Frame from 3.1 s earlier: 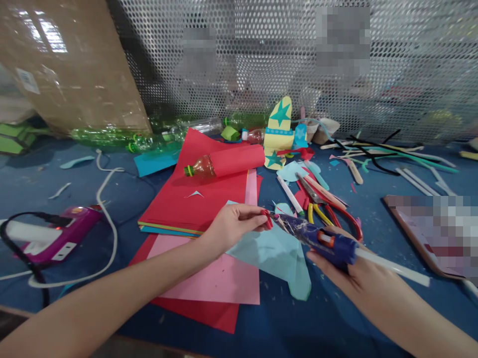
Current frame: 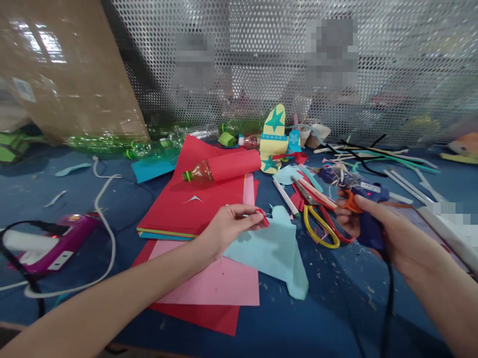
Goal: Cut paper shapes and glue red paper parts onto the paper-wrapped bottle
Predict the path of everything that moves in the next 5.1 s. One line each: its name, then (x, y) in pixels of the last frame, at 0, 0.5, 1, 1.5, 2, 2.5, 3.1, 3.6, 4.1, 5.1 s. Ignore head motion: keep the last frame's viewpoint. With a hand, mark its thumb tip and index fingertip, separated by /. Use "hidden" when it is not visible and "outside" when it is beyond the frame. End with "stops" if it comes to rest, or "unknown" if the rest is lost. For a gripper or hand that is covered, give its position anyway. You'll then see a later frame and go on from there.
dark blue hot glue gun: (361, 200) (354, 201) (351, 201) (347, 201) stops
small folded red paper strip: (263, 218) (261, 228) (263, 225) (280, 240) (288, 254) (291, 254) (291, 253) (289, 245) (293, 237) (309, 217)
light blue paper sheet: (261, 247) (261, 247) (261, 247) (261, 247) (261, 247) (261, 247) (261, 247) (261, 247) (261, 247) (254, 240)
left hand: (266, 215)/(266, 220) (268, 220)/(264, 230) (269, 219)/(266, 228) (281, 239)/(280, 237) (285, 258)/(288, 257) (282, 255)/(287, 258) (277, 262)/(285, 264) (279, 242)/(278, 242) (272, 241)/(276, 249) (250, 226)/(256, 212)
right hand: (344, 202)/(338, 201) (352, 192)/(352, 192) unknown

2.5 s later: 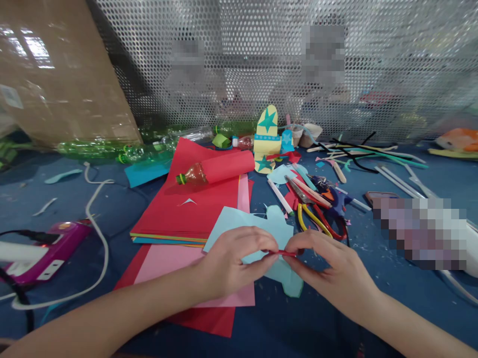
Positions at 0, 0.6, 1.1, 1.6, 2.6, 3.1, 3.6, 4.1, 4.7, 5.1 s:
small folded red paper strip: (283, 254) (284, 252) (282, 244) (286, 237) (302, 216) (302, 216) (315, 203) hidden hidden hidden
light blue paper sheet: (243, 226) (243, 226) (243, 226) (243, 226) (248, 242) (249, 240) (244, 214) (248, 222) (247, 215) (251, 217)
left hand: (275, 255)/(279, 258) (269, 262)/(278, 264) (271, 242)/(271, 242) (266, 241)/(269, 249) (244, 227)/(250, 213) (243, 218)/(244, 215) (230, 198)/(232, 192) (240, 215)/(245, 212) (240, 208)/(248, 205) (244, 209)/(249, 205)
right hand: (291, 252)/(291, 259) (286, 256)/(293, 260) (286, 247)/(293, 250) (295, 240)/(296, 246) (299, 221)/(307, 221) (299, 220)/(307, 221) (310, 206)/(319, 209) (323, 198)/(327, 201) (305, 202)/(299, 202) (300, 207)/(294, 206)

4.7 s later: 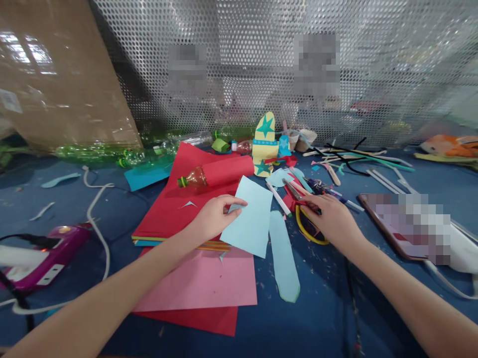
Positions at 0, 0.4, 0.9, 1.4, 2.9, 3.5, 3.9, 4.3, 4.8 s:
small folded red paper strip: hidden hidden hidden hidden hidden (272, 211) (271, 227) (265, 223) (264, 220)
light blue paper sheet: (249, 216) (253, 218) (256, 230) (241, 211) (232, 239) stops
plastic bottle wrapped in red paper: (218, 173) (218, 173) (218, 173) (218, 173) (226, 168) (256, 192) (256, 195) (270, 203) (272, 204)
left hand: (241, 210)/(249, 207) (245, 210)/(250, 207) (248, 224)/(255, 212) (226, 208)/(240, 199) (216, 186)/(206, 160) (237, 211)/(234, 174) (236, 211)/(236, 178) (248, 222)/(249, 188) (254, 231)/(252, 189)
right hand: (303, 204)/(298, 204) (299, 209)/(292, 208) (297, 210)/(290, 211) (299, 209)/(294, 205) (244, 182)/(236, 180) (272, 215)/(266, 215) (272, 229)/(264, 232) (273, 225)/(263, 224) (268, 220)/(263, 220)

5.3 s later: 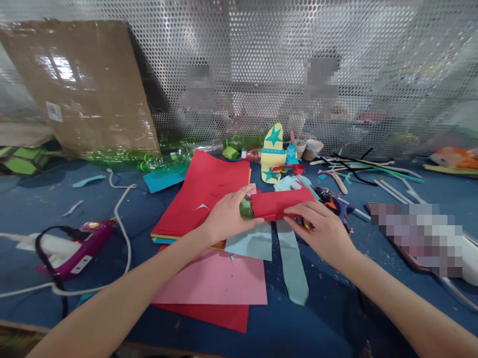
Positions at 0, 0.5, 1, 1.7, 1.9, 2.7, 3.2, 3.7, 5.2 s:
small folded red paper strip: (282, 216) (272, 218) (311, 251) stops
plastic bottle wrapped in red paper: (277, 204) (276, 204) (260, 184) (252, 179) (254, 184) (255, 186) (255, 188) (264, 198) (269, 202)
rounded red paper cutout: (297, 206) (297, 206) (297, 206) (297, 206) (297, 206) (297, 203) (305, 187) (256, 219) (274, 247)
left hand: (263, 221)/(256, 188) (261, 221)/(255, 190) (249, 198)/(237, 182) (242, 192)/(230, 181) (244, 196)/(233, 183) (244, 198)/(234, 185) (245, 197)/(233, 187) (248, 207)/(242, 199) (257, 215)/(246, 196)
right hand: (287, 215)/(282, 215) (276, 217)/(272, 219) (318, 191)/(314, 193) (301, 210)/(298, 216) (302, 202)/(301, 206) (297, 207)/(296, 214) (321, 181)/(321, 186) (271, 238)/(267, 242) (277, 237)/(264, 222)

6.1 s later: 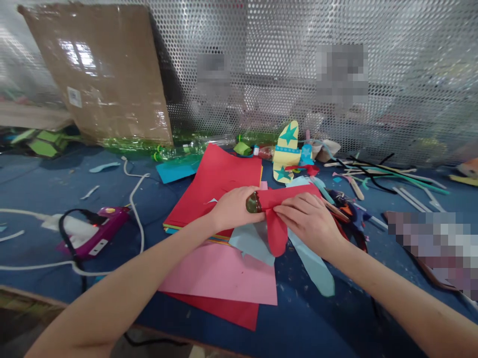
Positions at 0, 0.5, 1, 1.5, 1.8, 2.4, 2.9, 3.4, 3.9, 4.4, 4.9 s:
rounded red paper cutout: (277, 232) (279, 228) (275, 227) (277, 226) (298, 242) (295, 230) (294, 238) (293, 232) (290, 225) (292, 224) (288, 228)
left hand: (269, 215)/(264, 196) (268, 213)/(261, 192) (262, 212)/(263, 179) (256, 209)/(262, 177) (267, 204)/(269, 204) (273, 217)/(280, 215) (276, 221)/(286, 213) (287, 217)/(285, 208) (281, 213)/(283, 207) (283, 214)/(286, 212) (282, 212)/(281, 209)
right hand: (281, 213)/(272, 213) (282, 216)/(272, 212) (278, 210)/(272, 207) (280, 213)/(273, 212) (302, 218)/(293, 223) (299, 212)/(296, 212) (296, 215)/(296, 215) (298, 209)/(298, 212) (298, 211)/(304, 205) (298, 211)/(299, 208) (296, 216)/(292, 217)

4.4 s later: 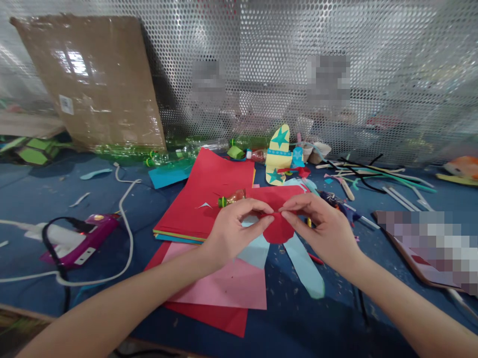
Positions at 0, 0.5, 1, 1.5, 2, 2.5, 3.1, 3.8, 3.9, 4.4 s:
dark blue hot glue gun: (347, 211) (347, 211) (347, 211) (347, 211) (347, 211) (347, 211) hidden hidden hidden (345, 225)
rounded red paper cutout: (279, 228) (274, 232) (276, 214) (272, 213) (266, 213) (268, 208) (276, 207) (279, 187) (279, 188) (277, 192)
left hand: (270, 217)/(273, 215) (269, 215)/(267, 212) (271, 220)/(273, 219) (272, 235)/(279, 237) (268, 240)/(271, 256) (267, 241)/(272, 263) (277, 227)/(274, 218) (271, 223)/(274, 224) (270, 222)/(274, 224) (266, 223)/(273, 225)
right hand: (285, 214)/(285, 211) (282, 219)/(277, 220) (284, 220)/(281, 222) (295, 236)/(286, 234) (293, 239)/(283, 236) (285, 235)/(280, 236) (291, 223)/(288, 222) (293, 213)/(290, 215) (292, 212)/(289, 215) (341, 210)/(360, 227)

